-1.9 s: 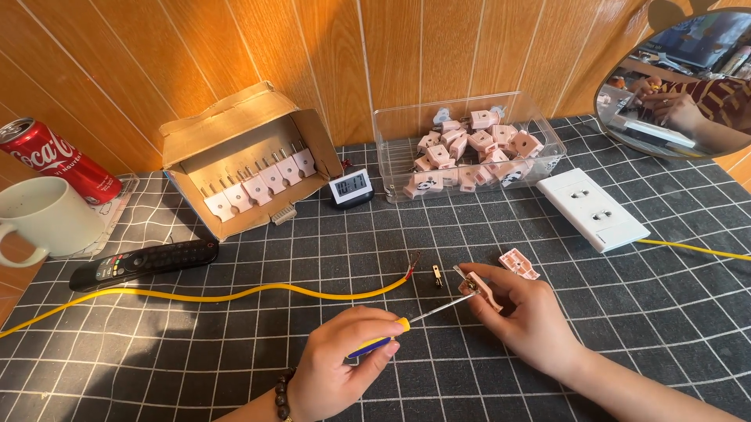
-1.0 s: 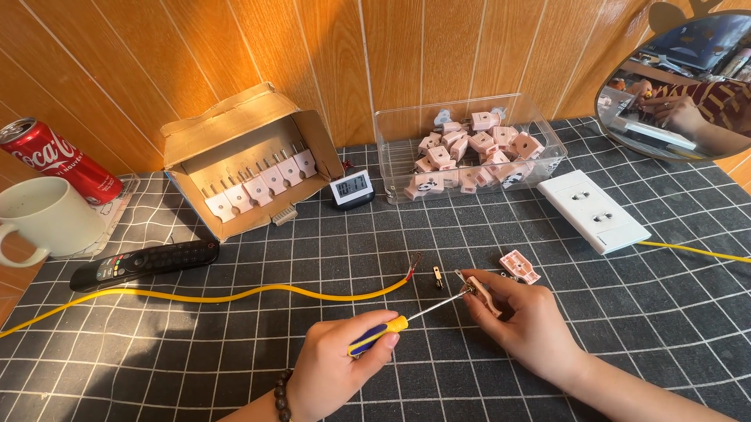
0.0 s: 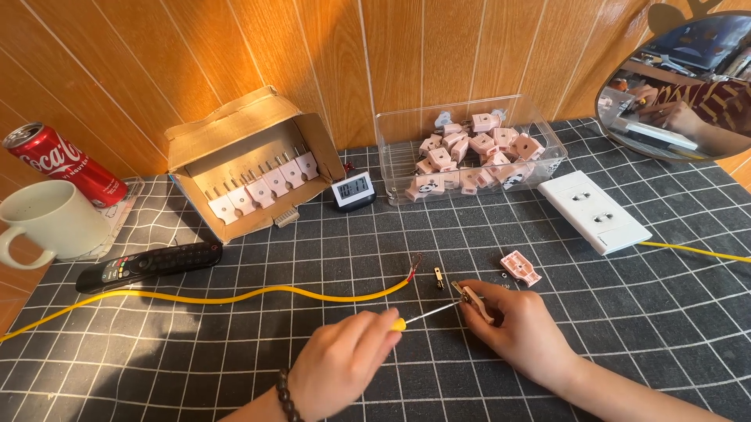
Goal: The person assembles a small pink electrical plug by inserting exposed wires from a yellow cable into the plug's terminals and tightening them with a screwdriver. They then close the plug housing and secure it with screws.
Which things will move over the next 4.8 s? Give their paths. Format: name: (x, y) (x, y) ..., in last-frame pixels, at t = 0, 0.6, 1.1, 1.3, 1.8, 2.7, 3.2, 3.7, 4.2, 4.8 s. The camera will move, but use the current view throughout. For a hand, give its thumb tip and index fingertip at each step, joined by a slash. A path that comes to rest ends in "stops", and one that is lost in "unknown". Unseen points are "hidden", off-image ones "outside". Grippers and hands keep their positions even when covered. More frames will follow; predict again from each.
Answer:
yellow and blue screwdriver: (401, 325) (410, 325) (391, 312) (398, 354) (398, 390) (384, 405) (392, 395) (397, 313) (399, 323) (405, 326)
pink plug body with prongs: (475, 304) (476, 304) (471, 282) (448, 321) (466, 297) (449, 363) (448, 356) (474, 281) (470, 284) (470, 289)
brass plug prong: (440, 279) (440, 279) (440, 279) (430, 316) (420, 362) (429, 357) hidden hidden hidden hidden
left hand: (398, 336)/(397, 315) (402, 337)/(409, 320) (391, 321)/(392, 300) (402, 333)/(394, 328) (415, 360)/(420, 349) (412, 361)/(425, 355) (413, 360)/(421, 342) (389, 330)/(390, 311) (392, 337)/(393, 316) (403, 345)/(403, 325)
right hand: (465, 309)/(457, 290) (466, 310)/(457, 287) (467, 289)/(458, 282) (447, 328)/(427, 295) (464, 293)/(462, 320) (443, 349)/(446, 385) (441, 365)/(437, 377) (470, 292)/(463, 295) (465, 296)/(465, 307) (465, 297)/(460, 303)

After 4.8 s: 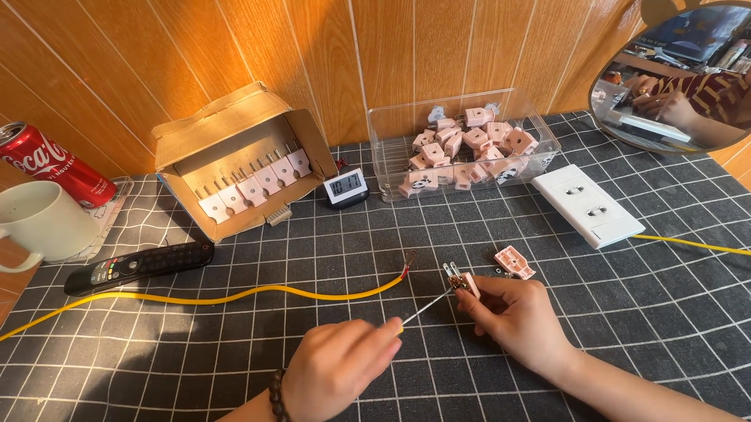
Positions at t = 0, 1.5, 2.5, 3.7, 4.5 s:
yellow and blue screwdriver: (400, 326) (399, 327) (385, 308) (373, 288) (373, 288)
pink plug body with prongs: (466, 286) (465, 289) (495, 266) (467, 301) (478, 282)
pink plug cover: (514, 263) (514, 263) hidden (445, 312) hidden
left hand: (398, 345)/(397, 325) (394, 345)/(407, 331) (364, 335)/(397, 311) (457, 344)/(437, 284) (455, 372)/(455, 349)
right hand: (461, 295)/(456, 301) (459, 297)/(458, 306) (492, 275)/(487, 273) (466, 302)/(437, 304) (475, 284)/(457, 277)

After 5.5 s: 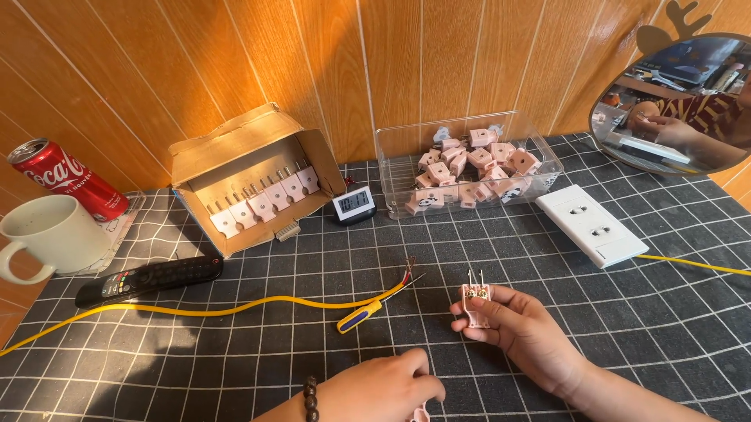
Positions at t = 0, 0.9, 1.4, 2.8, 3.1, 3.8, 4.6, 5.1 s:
pink plug body with prongs: (476, 304) (466, 306) (460, 321) (454, 332) (500, 281) (472, 304) (449, 318) (446, 326)
pink plug cover: (420, 415) (443, 352) (449, 332) (459, 337) (501, 286) (470, 307) (444, 320) (439, 328)
left hand: (425, 420)/(433, 402) (453, 377)/(448, 334) (454, 356)/(452, 333) (417, 322)/(418, 282) (442, 348)/(451, 327) (440, 361)/(447, 359) (440, 342)/(446, 328) (444, 343)/(425, 318)
right hand: (473, 304)/(457, 295) (485, 294)/(450, 295) (472, 314)/(440, 308) (457, 340)/(447, 348) (504, 278)/(482, 274) (469, 305)/(458, 298) (453, 342)/(437, 314) (452, 353)/(451, 334)

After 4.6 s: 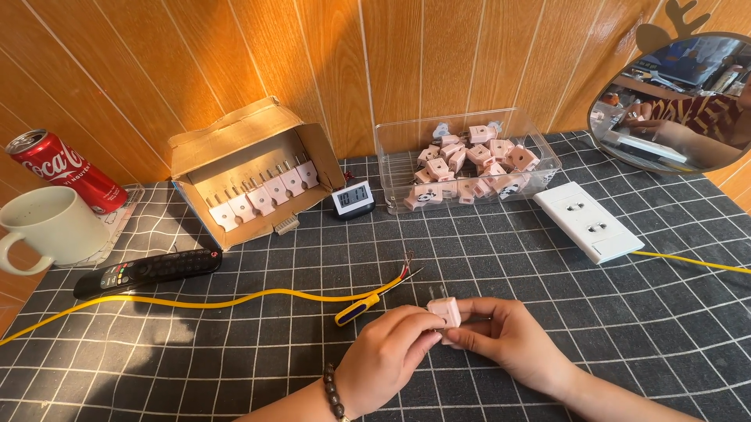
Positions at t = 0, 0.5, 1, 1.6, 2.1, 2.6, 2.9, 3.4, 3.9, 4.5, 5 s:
yellow and blue screwdriver: (375, 299) (375, 299) (375, 299) (375, 299) (375, 299) (375, 299) (375, 299) (375, 299) (375, 299) (388, 290) (408, 291)
pink plug body with prongs: (446, 313) (443, 321) (441, 325) (438, 326) (420, 306) (438, 330) (449, 342) (449, 340) (444, 335) (462, 304) (468, 289)
pink plug cover: (441, 315) (436, 323) (434, 328) (431, 328) (415, 309) (431, 331) (441, 342) (439, 340) hidden hidden hidden
left hand: (436, 336)/(443, 322) (441, 337)/(422, 312) (444, 343)/(440, 322) (443, 340)/(438, 327) (419, 307)/(421, 303) (437, 337)/(439, 314) (444, 347)/(453, 314) (443, 348)/(445, 324) (442, 340)/(447, 317) (371, 328)/(378, 304) (396, 311)/(404, 286)
right hand: (449, 337)/(434, 309) (449, 348)/(448, 329) (450, 355)/(448, 332) (447, 351)/(440, 320) (459, 354)/(457, 349) (455, 321)/(455, 332) (455, 331)/(444, 334) (459, 327)/(440, 336) (445, 355)/(441, 339) (460, 319)/(463, 311) (468, 306)/(470, 298)

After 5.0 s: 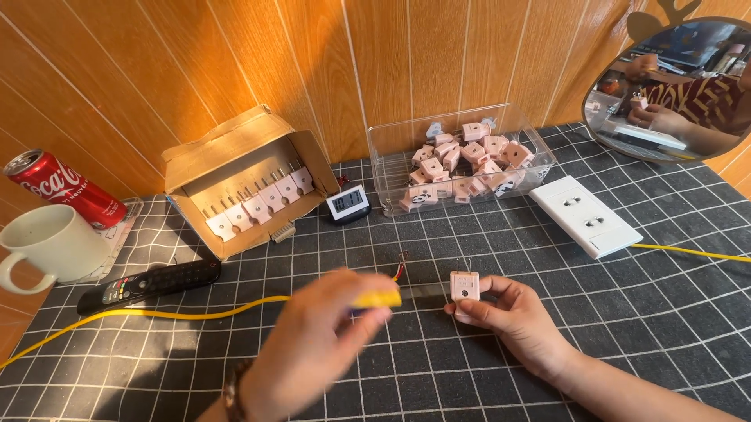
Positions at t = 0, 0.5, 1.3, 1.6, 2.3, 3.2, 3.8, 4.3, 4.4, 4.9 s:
yellow and blue screwdriver: (394, 298) (408, 327) (409, 323) (411, 322) (420, 327) (414, 315) (413, 320) (406, 316) (406, 309) (399, 297)
pink plug body with prongs: (465, 288) (466, 291) (471, 284) (471, 283) (468, 283) (468, 281) (465, 284) (469, 278) (481, 271) (480, 266)
left hand: (387, 316)/(395, 291) (412, 334)/(401, 321) (411, 334)/(407, 319) (409, 338)/(411, 315) (420, 347)/(425, 337) (400, 327)/(415, 306) (416, 337)/(436, 319) (416, 335)/(410, 300) (390, 298)/(411, 295) (395, 311)/(395, 275)
right hand: (464, 306)/(467, 297) (461, 314)/(471, 302) (466, 304)/(474, 294) (465, 303)/(472, 293) (464, 304)/(469, 292) (468, 300)/(472, 294) (465, 299)/(470, 296) (465, 300)/(475, 292) (479, 293)/(490, 281) (478, 295)/(484, 276)

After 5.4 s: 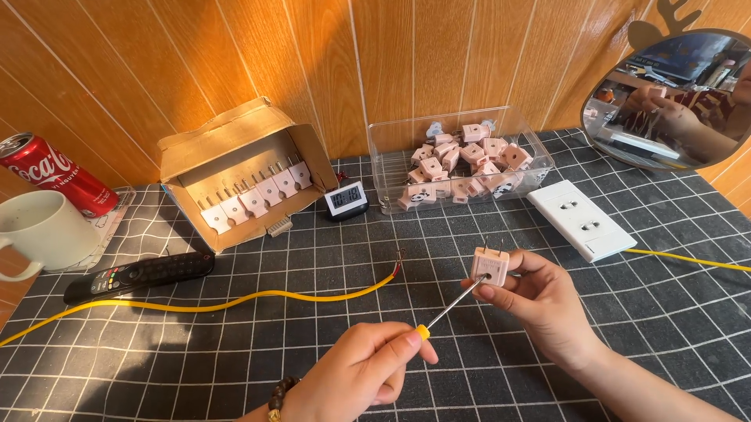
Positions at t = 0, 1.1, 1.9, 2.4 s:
yellow and blue screwdriver: (424, 332) (419, 318) (422, 329) (406, 313)
pink plug body with prongs: (489, 267) (467, 295) (478, 283) (465, 279)
left hand: (418, 333)/(433, 366) (383, 329)/(416, 306) (423, 332)/(449, 332) (397, 320)/(425, 293)
right hand: (484, 294)/(493, 277) (461, 314)/(473, 310) (476, 314)/(485, 285) (462, 297)/(463, 286)

